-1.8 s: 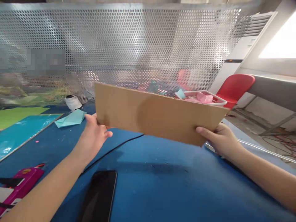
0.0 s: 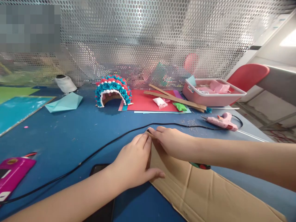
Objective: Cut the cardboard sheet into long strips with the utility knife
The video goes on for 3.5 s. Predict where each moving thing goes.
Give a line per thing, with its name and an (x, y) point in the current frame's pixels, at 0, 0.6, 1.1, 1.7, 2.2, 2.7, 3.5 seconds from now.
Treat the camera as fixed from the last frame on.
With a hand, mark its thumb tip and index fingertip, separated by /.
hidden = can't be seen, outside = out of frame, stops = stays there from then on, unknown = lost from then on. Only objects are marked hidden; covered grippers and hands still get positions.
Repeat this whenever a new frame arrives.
green utility knife: (195, 165) (196, 160) (197, 156) (195, 150) (201, 155) (213, 166) hidden
left hand: (164, 177)/(152, 138) (163, 175)/(153, 138) (164, 175)/(154, 144) (164, 172)/(153, 143) (165, 173)/(153, 141) (165, 173)/(154, 138) (164, 175)/(151, 140)
right hand: (164, 145)/(149, 129) (166, 148)/(149, 131) (162, 144)/(152, 139) (164, 141)/(158, 140) (168, 142)/(153, 138) (173, 148)/(154, 138) (179, 152)/(158, 141)

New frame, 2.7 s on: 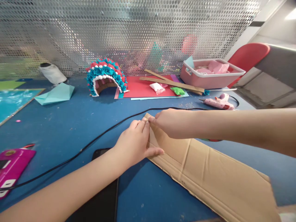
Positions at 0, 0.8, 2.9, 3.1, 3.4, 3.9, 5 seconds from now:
large brown cardboard sheet: (201, 170) (201, 170) (202, 169) (177, 157) (158, 150) stops
green utility knife: (208, 140) hidden hidden (206, 148) (228, 184) (249, 191) hidden
left hand: (163, 152)/(151, 121) (162, 153)/(149, 124) (160, 148)/(148, 121) (161, 140)/(153, 117) (174, 153)/(156, 125) (173, 152)/(154, 125) (166, 147)/(156, 123)
right hand: (171, 129)/(151, 122) (176, 132)/(155, 124) unknown

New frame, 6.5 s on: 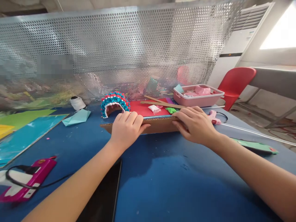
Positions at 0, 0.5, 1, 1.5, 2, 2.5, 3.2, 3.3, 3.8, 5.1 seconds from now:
large brown cardboard sheet: (156, 126) (157, 132) (157, 135) (157, 133) (159, 133) (158, 134) (158, 135) (158, 135) (156, 128) (162, 137)
left hand: (150, 125)/(138, 123) (150, 138)/(138, 133) (149, 139)/(136, 136) (142, 134)/(136, 125) (140, 133)/(135, 115) (139, 130)/(136, 122) (140, 131)/(136, 126) (139, 131)/(135, 128) (136, 131)/(135, 126) (144, 149)/(146, 152)
right hand: (175, 121)/(175, 120) (178, 134)/(176, 124) (178, 136)/(171, 130) (183, 130)/(175, 122) (182, 128)/(179, 115) (183, 127)/(180, 121) (183, 128)/(180, 124) (183, 128)/(181, 125) (183, 128)/(178, 124) (176, 133)/(177, 121)

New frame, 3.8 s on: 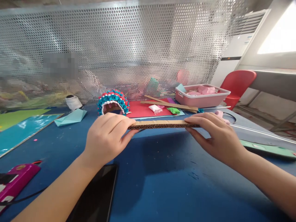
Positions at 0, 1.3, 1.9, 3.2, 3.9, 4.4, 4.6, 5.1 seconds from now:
large brown cardboard sheet: (161, 126) (167, 138) (162, 134) (164, 137) (164, 137) (166, 136) (169, 134) (191, 142)
green utility knife: (265, 149) (265, 149) (265, 149) (205, 158) (211, 160) (249, 157) (232, 162) (197, 171)
left hand: (136, 130)/(134, 124) (146, 152)/(147, 155) (146, 155)/(152, 136) (147, 134)/(150, 124) (151, 138)/(150, 128) (135, 136)/(138, 119) (129, 134)/(130, 128) (151, 142)/(155, 131)
right hand: (192, 128)/(187, 123) (182, 134)/(183, 121) (191, 126)/(190, 120) (207, 166)/(180, 156) (201, 166)/(175, 152) (262, 168)/(220, 149) unknown

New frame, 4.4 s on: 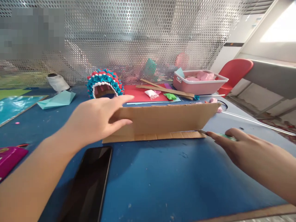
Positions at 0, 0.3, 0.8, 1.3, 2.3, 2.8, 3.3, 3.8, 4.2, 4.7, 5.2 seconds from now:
large brown cardboard sheet: (160, 120) (162, 118) (183, 125) (190, 125) (187, 127) (185, 124) (185, 120) (182, 128) (179, 132) stops
green utility knife: (231, 139) (218, 142) (186, 151) (181, 154) (177, 153) (175, 152) (181, 141) (166, 150) (158, 146) (168, 150) (182, 150)
left hand: (127, 120)/(130, 102) (121, 118)/(122, 112) (144, 126)/(148, 115) (144, 128)/(148, 119) (147, 130)/(147, 122) (146, 131)/(147, 123) (145, 133)/(145, 122) (140, 130)/(142, 116) (156, 191)/(150, 163) (135, 180)/(144, 160) (154, 189)/(148, 160)

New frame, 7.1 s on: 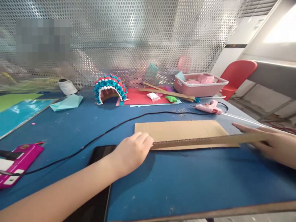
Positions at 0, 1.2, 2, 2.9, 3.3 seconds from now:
large brown cardboard sheet: (183, 132) (169, 126) (178, 134) (170, 144) (176, 140)
long cardboard strip: (208, 141) (177, 69) (178, 45) (146, 94) (160, 80)
left hand: (147, 144)/(149, 149) (128, 109)/(123, 123) (127, 95)/(120, 123) (148, 118)/(148, 126) (159, 169)/(150, 127)
right hand: (242, 137)/(233, 128) (162, 119)/(165, 116) (166, 123)/(169, 121) (146, 92)/(140, 85) (156, 82)/(157, 78)

